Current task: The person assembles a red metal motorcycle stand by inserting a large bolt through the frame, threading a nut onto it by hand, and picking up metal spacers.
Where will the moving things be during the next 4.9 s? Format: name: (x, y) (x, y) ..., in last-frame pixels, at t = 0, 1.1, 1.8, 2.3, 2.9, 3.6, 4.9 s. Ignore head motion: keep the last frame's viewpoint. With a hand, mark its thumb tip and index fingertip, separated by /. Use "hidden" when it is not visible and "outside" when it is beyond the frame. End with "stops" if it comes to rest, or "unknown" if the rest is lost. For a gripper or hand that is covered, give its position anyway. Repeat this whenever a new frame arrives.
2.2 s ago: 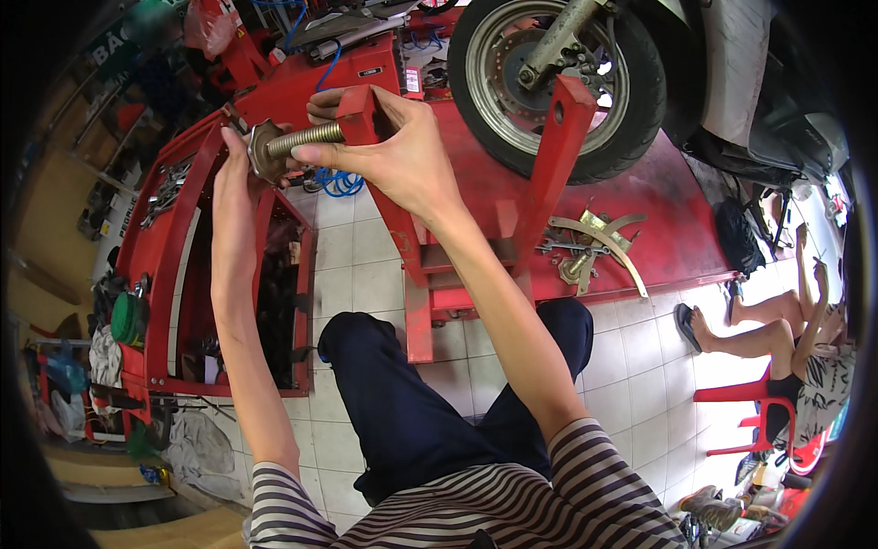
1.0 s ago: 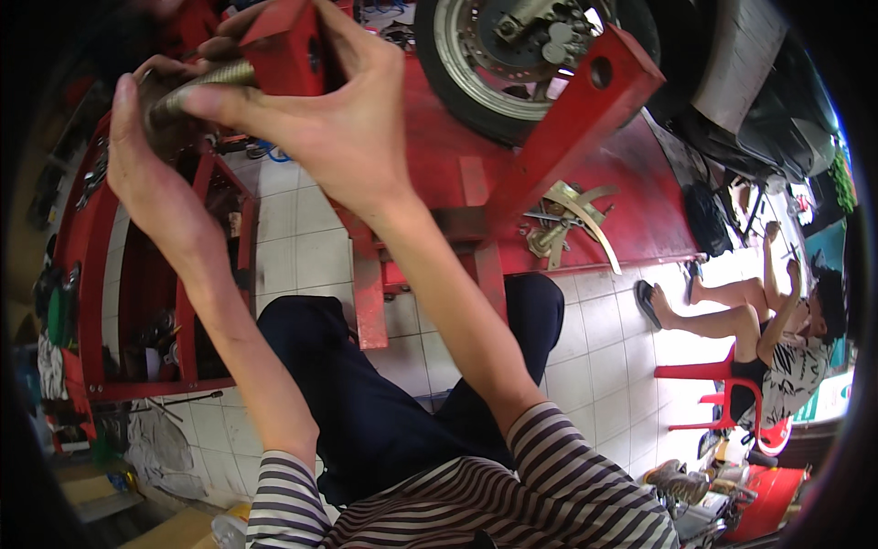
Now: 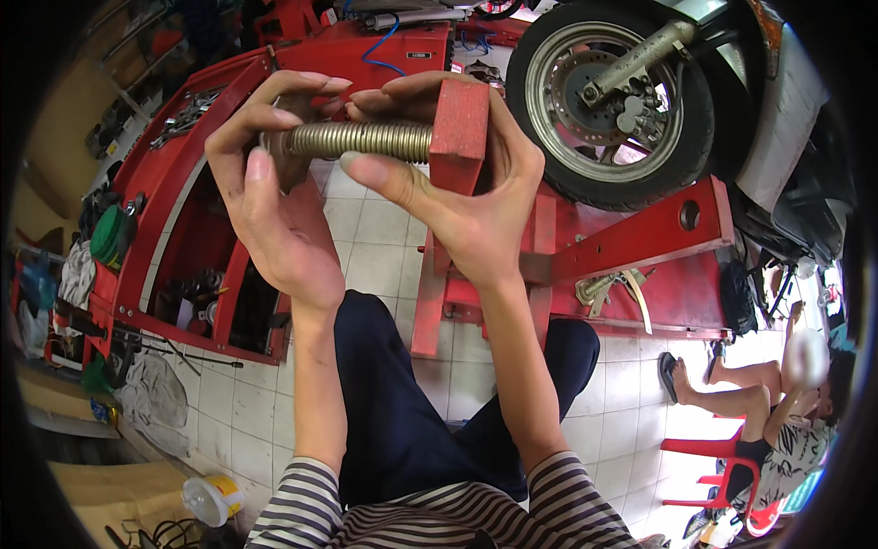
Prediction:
large threaded bolt with disc head: (346, 140) (323, 195) (320, 217) (337, 189) (324, 185) (334, 171) (329, 196)
left hand: (249, 157)/(283, 102) (203, 158)/(294, 128) (236, 278)/(234, 141) (217, 169)/(305, 144) (222, 204)/(258, 106) (232, 167)/(292, 109) (247, 190)/(301, 124)
right hand: (346, 165)/(393, 86) (320, 243)/(368, 141) (334, 250)/(375, 136) (328, 241)/(374, 119) (365, 232)/(385, 180) (381, 214)/(417, 198) (375, 229)/(415, 212)

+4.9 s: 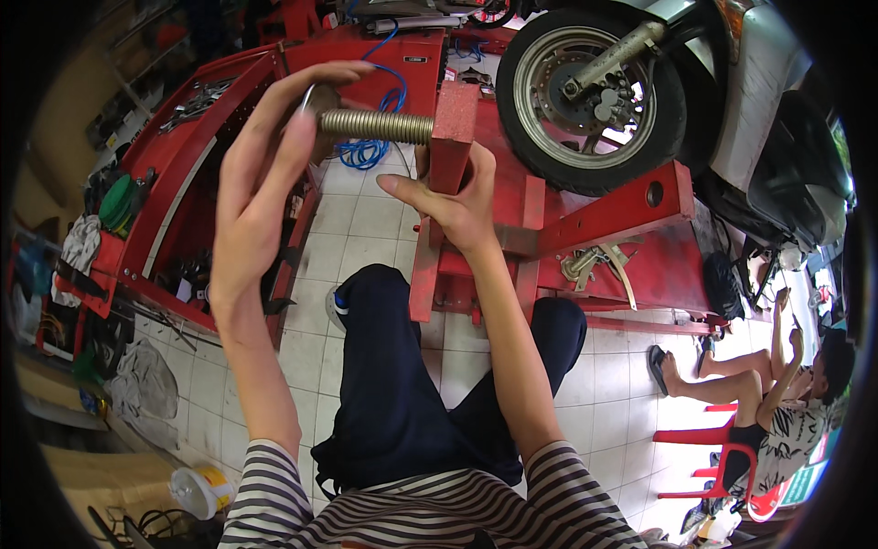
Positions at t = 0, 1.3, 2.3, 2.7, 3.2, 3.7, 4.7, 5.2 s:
large threaded bolt with disc head: (365, 125) (391, 81) (402, 64) (403, 60) (404, 60) (404, 64) (404, 62) (412, 65)
left hand: (308, 108)/(347, 75) (341, 47)/(380, 59) (333, 40)/(358, 30) (356, 57)/(361, 37) (355, 53)/(334, 11) (366, 92)/(351, 45) (355, 27)/(369, 9) (383, 62)/(393, 39)
right hand: (384, 183)/(419, 169) (396, 150)/(427, 130) (406, 130)/(436, 101) (408, 126)/(432, 108) (410, 127)/(429, 110) (406, 128)/(449, 101) (406, 125)/(430, 111) (408, 131)/(433, 114)

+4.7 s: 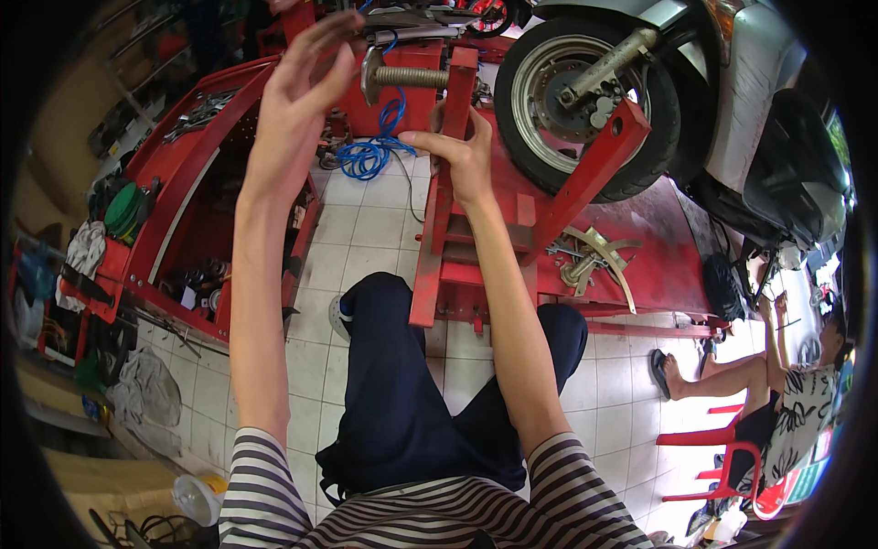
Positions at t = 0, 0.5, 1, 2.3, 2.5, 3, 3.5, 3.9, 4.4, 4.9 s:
large threaded bolt with disc head: (405, 77) (412, 80) (412, 78) (398, 82) (427, 80) (420, 80) (420, 80) (421, 92) (426, 96) (413, 106)
left hand: (359, 44)/(371, 25) (385, 77)/(394, 54) (397, 83)/(397, 72) (343, 138)/(344, 117) (385, 35)/(382, 74) (363, 58)/(376, 67) (384, 65)/(387, 58) (381, 75)/(381, 70) (393, 102)/(382, 58) (305, 125)/(308, 112)
right hand: (407, 137)/(430, 124) (410, 143)/(432, 126) (412, 136)/(435, 125) (401, 137)/(428, 127) (413, 139)/(441, 129) (412, 139)/(434, 131) (408, 141)/(435, 129) (401, 151)/(428, 133) (402, 151)/(431, 135) (395, 164)/(413, 135)

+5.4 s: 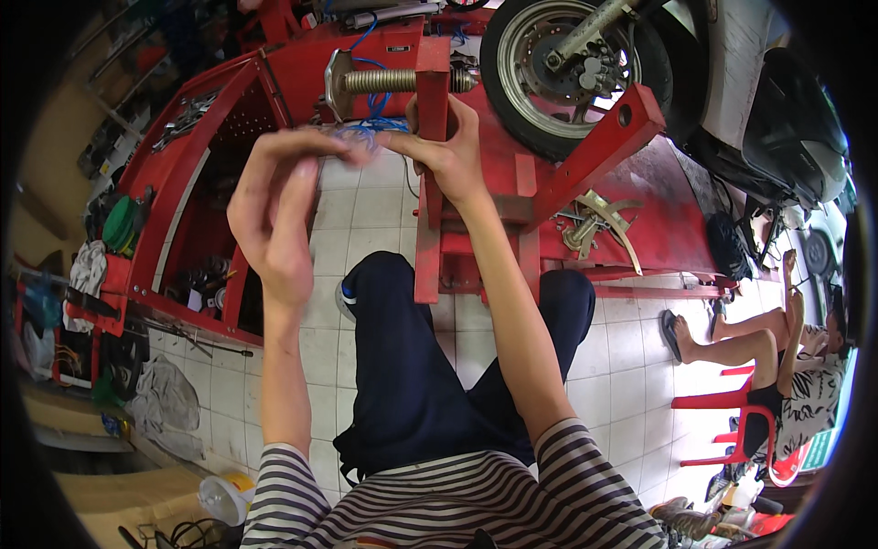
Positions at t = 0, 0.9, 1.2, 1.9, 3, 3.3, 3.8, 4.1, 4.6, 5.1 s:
large threaded bolt with disc head: (392, 81) (400, 72) (395, 65) (401, 68) (401, 77) (402, 78) (408, 79) (417, 74) (417, 78) (408, 88)
left hand: (306, 163)/(330, 131) (363, 91)/(359, 49) (342, 144)/(339, 121) (332, 150)/(352, 135) (325, 89)/(318, 54) (339, 104)/(322, 73) (303, 75)/(347, 59) (349, 65)/(361, 72) (367, 78)/(366, 63) (363, 69)/(365, 47)
right hand: (379, 143)/(395, 112) (384, 129)/(397, 103) (384, 118)/(396, 94) (384, 123)/(395, 96) (382, 139)/(393, 108) (379, 136)/(409, 120) (382, 141)/(409, 122) (383, 135)/(409, 118) (385, 139)/(412, 123) (380, 145)/(405, 124)

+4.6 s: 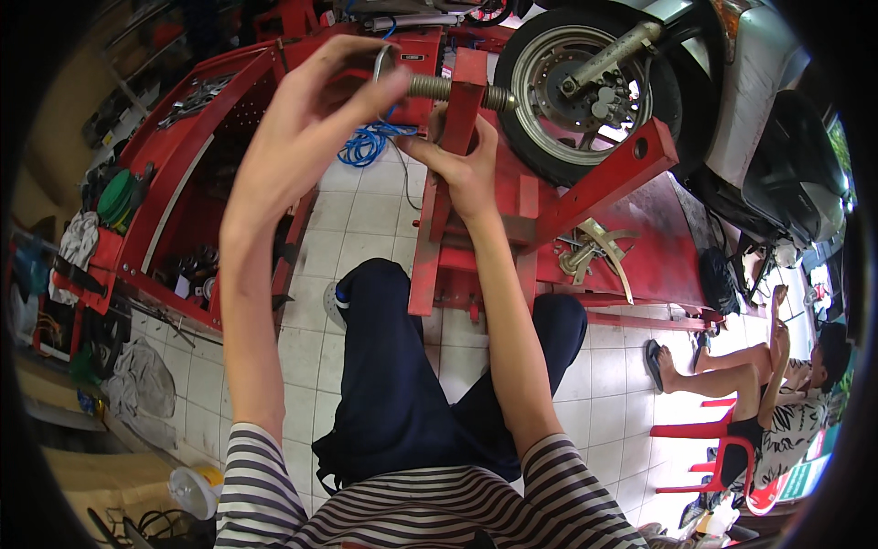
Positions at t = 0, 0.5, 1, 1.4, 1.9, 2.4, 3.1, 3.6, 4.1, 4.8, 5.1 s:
large threaded bolt with disc head: (439, 88) (433, 97) (439, 89) (442, 86) (437, 99) (438, 116) (447, 92) (438, 111) (449, 66) stops
left hand: (398, 80)/(397, 64) (397, 70)/(400, 48) (393, 89)/(386, 68) (388, 79)/(390, 65) (401, 107)/(409, 73) (367, 133)/(370, 103) (398, 79)/(402, 55) (384, 135)/(376, 79) (369, 193)/(357, 170) (480, 129)/(473, 127) (477, 128)/(471, 122)
right hand: (401, 145)/(429, 132) (395, 150)/(423, 132) (397, 144)/(429, 132) (402, 140)/(426, 122) (395, 153)/(415, 126) (392, 163)/(430, 163) (398, 148)/(419, 130) (392, 158)/(423, 147) (403, 123)/(416, 100) (621, 229)/(642, 229) (622, 238)/(628, 237)

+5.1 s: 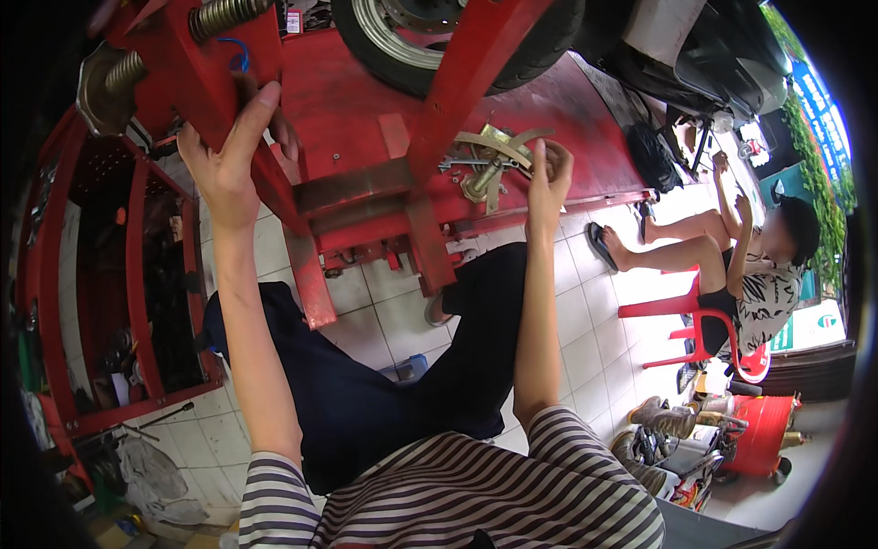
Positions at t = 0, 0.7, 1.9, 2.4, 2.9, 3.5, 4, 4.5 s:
large threaded bolt with disc head: (484, 180) (481, 168) (590, 14) (604, 0) (595, 19) (581, 15) (590, 19) (581, 29)
left hand: (269, 92)/(262, 87) (274, 106)/(228, 94) (501, 69)/(485, 58) (506, 74)/(493, 56) (496, 74)/(483, 58) (498, 66)/(485, 49) (502, 68)/(485, 61) (520, 67)/(501, 51)
right hand: (534, 145)/(541, 141) (486, 163)/(501, 148) (553, 19)/(543, 8) outside (597, 42)/(563, 7) outside (599, 60)/(586, 4) (608, 13)/(560, 20)

